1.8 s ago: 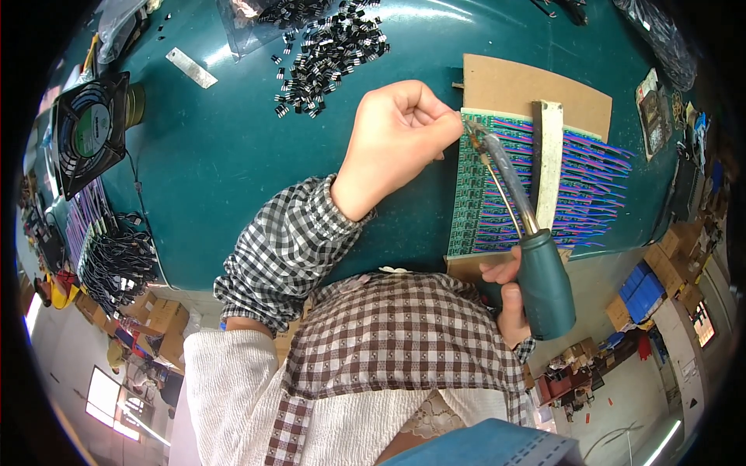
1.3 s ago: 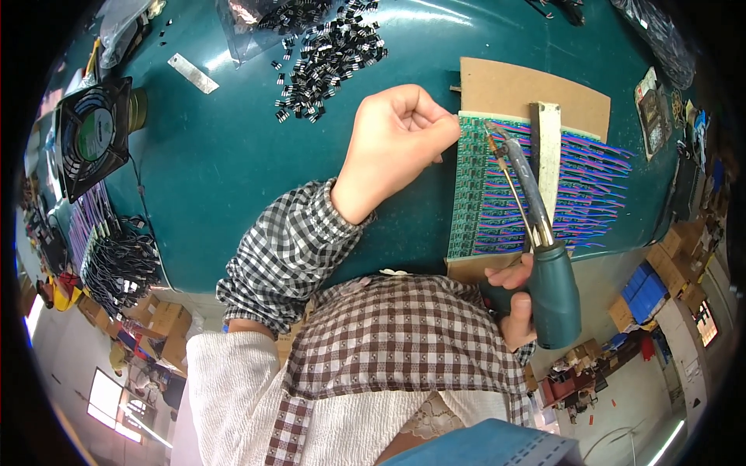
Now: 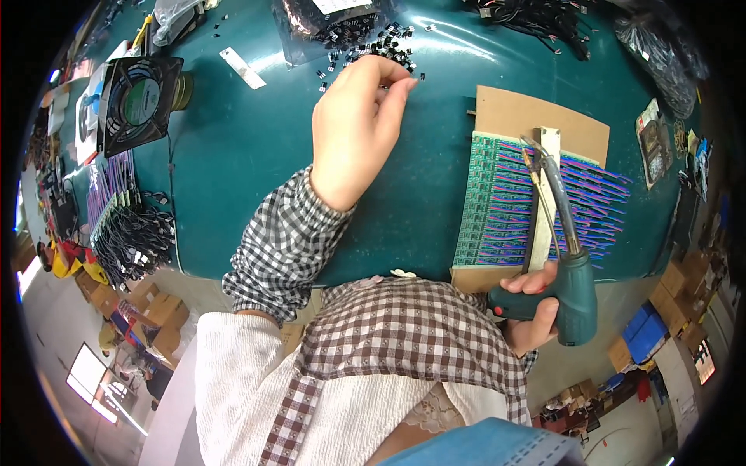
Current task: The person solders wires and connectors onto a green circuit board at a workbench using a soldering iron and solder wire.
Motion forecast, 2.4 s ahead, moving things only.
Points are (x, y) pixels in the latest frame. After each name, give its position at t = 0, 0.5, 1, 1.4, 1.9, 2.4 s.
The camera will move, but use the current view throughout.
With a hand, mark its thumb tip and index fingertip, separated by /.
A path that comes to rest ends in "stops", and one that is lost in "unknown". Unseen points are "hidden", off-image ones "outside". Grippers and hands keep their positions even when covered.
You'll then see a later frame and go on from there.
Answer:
green soldering gun: (575, 278) (584, 230) (591, 250) (580, 254) stops
left hand: (407, 86)/(397, 81) (486, 232)/(499, 219) (490, 241)/(506, 219) (495, 245)/(510, 234) (487, 239)/(503, 227) (485, 248)/(495, 235)
right hand: (556, 306)/(554, 259) (520, 244)/(550, 209) (521, 251)/(555, 219) (505, 256)/(538, 230) (502, 252)/(535, 229) (505, 248)/(534, 231)

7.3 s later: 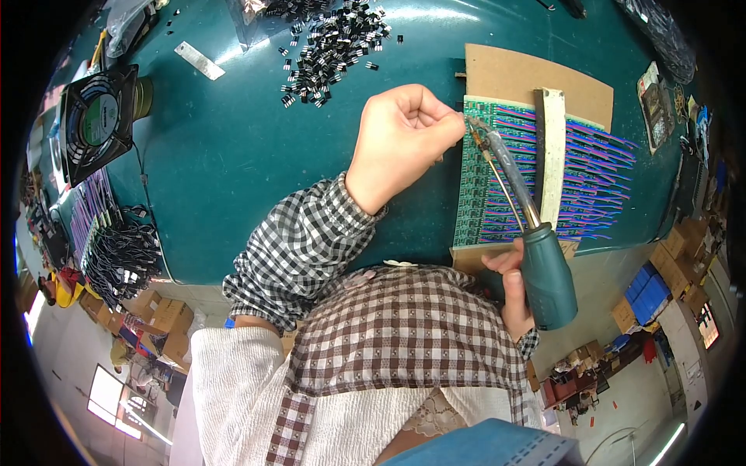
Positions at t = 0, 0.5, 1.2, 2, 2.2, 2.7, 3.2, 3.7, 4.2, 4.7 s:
green soldering gun: (544, 256) (540, 260) (550, 268) (569, 271) (573, 267) (573, 279) (582, 275) (586, 229) (585, 240) (570, 271)
small black connector: hidden hidden hidden hidden hidden hidden hidden (512, 213) (507, 227) (460, 125)
left hand: (462, 119)/(450, 124) (462, 118)/(450, 124) (460, 124)/(448, 127) (424, 114)/(420, 107) (373, 83)/(368, 72) (358, 84)/(351, 74) (370, 73)/(366, 66) (491, 212)/(505, 200) (488, 229)/(494, 220) (457, 127)/(452, 129)
right hand: (503, 272)/(504, 256) (500, 275)/(503, 257) (513, 282)/(520, 244) (539, 287)/(539, 247) (545, 288)/(543, 247) (547, 292)/(547, 252) (559, 293)/(557, 247) (507, 237)/(551, 194) (509, 241)/(547, 204) (529, 276)/(539, 248)

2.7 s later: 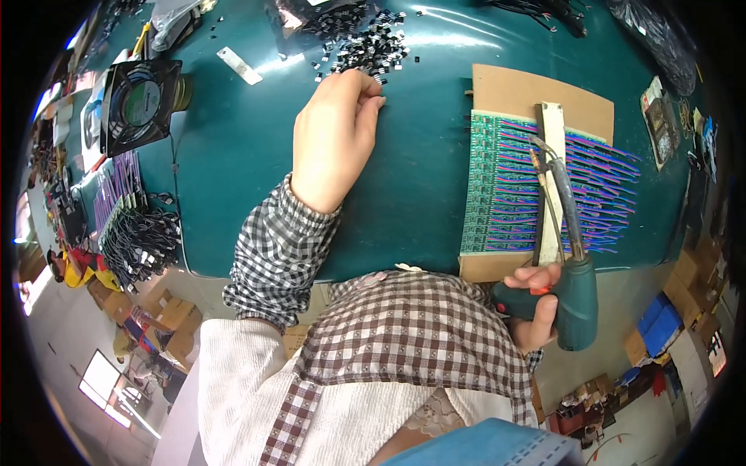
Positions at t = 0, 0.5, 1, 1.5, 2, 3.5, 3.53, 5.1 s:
green soldering gun: (577, 285) (586, 280) (586, 230) (585, 241) (574, 277) (552, 272) stops
small black connector: hidden hidden (513, 214) (509, 230) (468, 138) hidden hidden hidden
left hand: (378, 99)/(372, 90) (386, 88)/(383, 82) (493, 212)/(505, 202) (491, 230)/(496, 223) (465, 140)/(460, 143) stops
right hand: (551, 298)/(551, 261) (562, 297)/(561, 255) (509, 241)/(550, 198) (512, 245)/(547, 207) (533, 282)/(543, 256) (516, 288)/(522, 255) stops

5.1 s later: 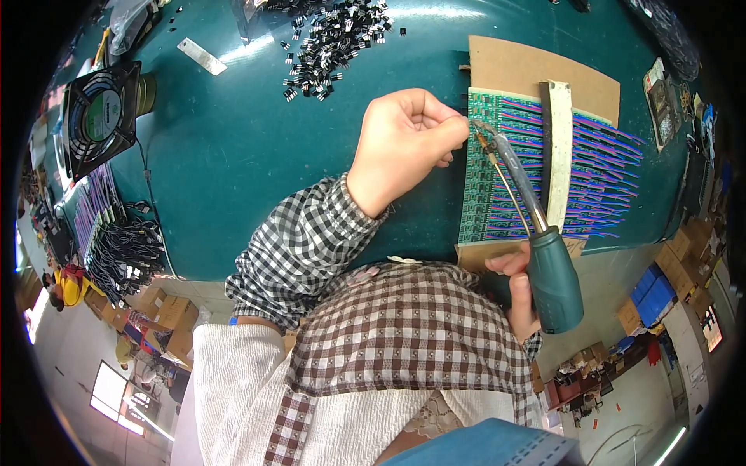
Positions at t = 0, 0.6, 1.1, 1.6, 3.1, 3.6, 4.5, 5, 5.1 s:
green soldering gun: (554, 260) (550, 262) (545, 267) (549, 271) (557, 273) (579, 273) (589, 268) (588, 270) (576, 259)
left hand: (464, 123)/(458, 127) (464, 122)/(456, 125) (464, 122)/(457, 125) (462, 121)/(456, 125) (464, 120)/(455, 124) (405, 90)/(400, 70) (388, 29)/(385, 18) (391, 26)/(379, 21) (380, 28)/(369, 24)
right hand: (513, 277)/(519, 241) (509, 280)/(516, 243) (508, 282)/(515, 246) (510, 280)/(511, 265) (519, 286)/(524, 249) (550, 286)/(554, 249) (564, 282)/(561, 240) (557, 280)/(551, 247) (544, 268)/(534, 241)

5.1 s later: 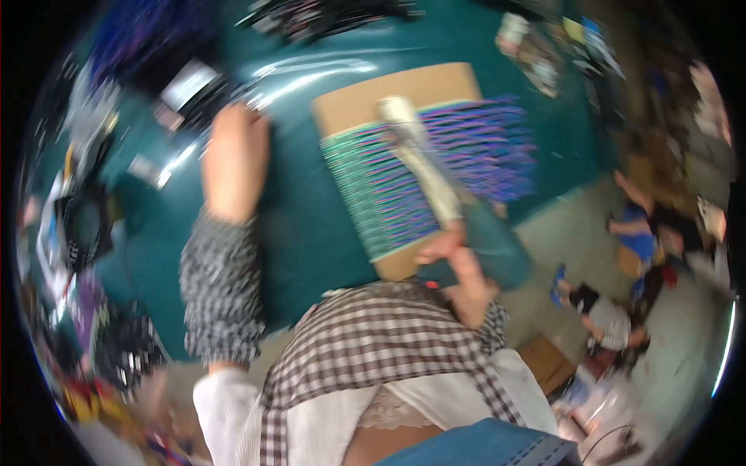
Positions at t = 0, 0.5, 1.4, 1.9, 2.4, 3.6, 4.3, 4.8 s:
green soldering gun: (486, 231) (451, 217) (432, 228) (478, 226) (475, 249) (499, 237) stops
small black connector: hidden hidden hidden hidden (343, 179) (139, 196) hidden hidden
left hand: (262, 119)/(254, 119) (265, 168)/(272, 157) (369, 249)/(374, 239) (333, 194)/(339, 197) (342, 180)/(340, 183) (140, 207)/(142, 200) (132, 152)/(127, 155) (274, 118)/(268, 114)
right hand: (456, 251)/(443, 234) (428, 243)/(430, 216) (387, 253)/(396, 232) (421, 248)/(430, 227) (442, 268)/(441, 251) (472, 252)/(471, 223) stops

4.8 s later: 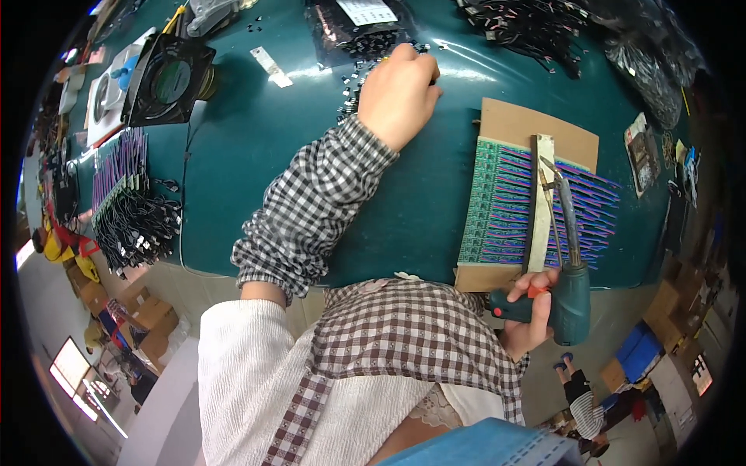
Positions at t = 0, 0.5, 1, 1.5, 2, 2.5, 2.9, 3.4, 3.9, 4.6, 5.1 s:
green soldering gun: (572, 289) (582, 265) (573, 252) (574, 255) (561, 282) (547, 291) (542, 291) (540, 290) stops
small black connector: hidden (506, 226) (506, 249) (490, 207) (476, 175) stops
left hand: (435, 87)/(431, 79) (500, 210)/(501, 209) (493, 252)/(501, 244) (472, 199)/(473, 199) (474, 173)/(470, 176) (474, 173)/(470, 176) unknown
right hand: (547, 293)/(554, 269) (541, 268)/(556, 240) (509, 258)/(543, 229) (523, 258)/(543, 232) (531, 291)/(534, 273) (520, 305)/(526, 275) (513, 303)/(515, 280) (514, 301)/(513, 276) (511, 300)/(511, 276) (510, 298)/(507, 281) (506, 298)/(511, 270)

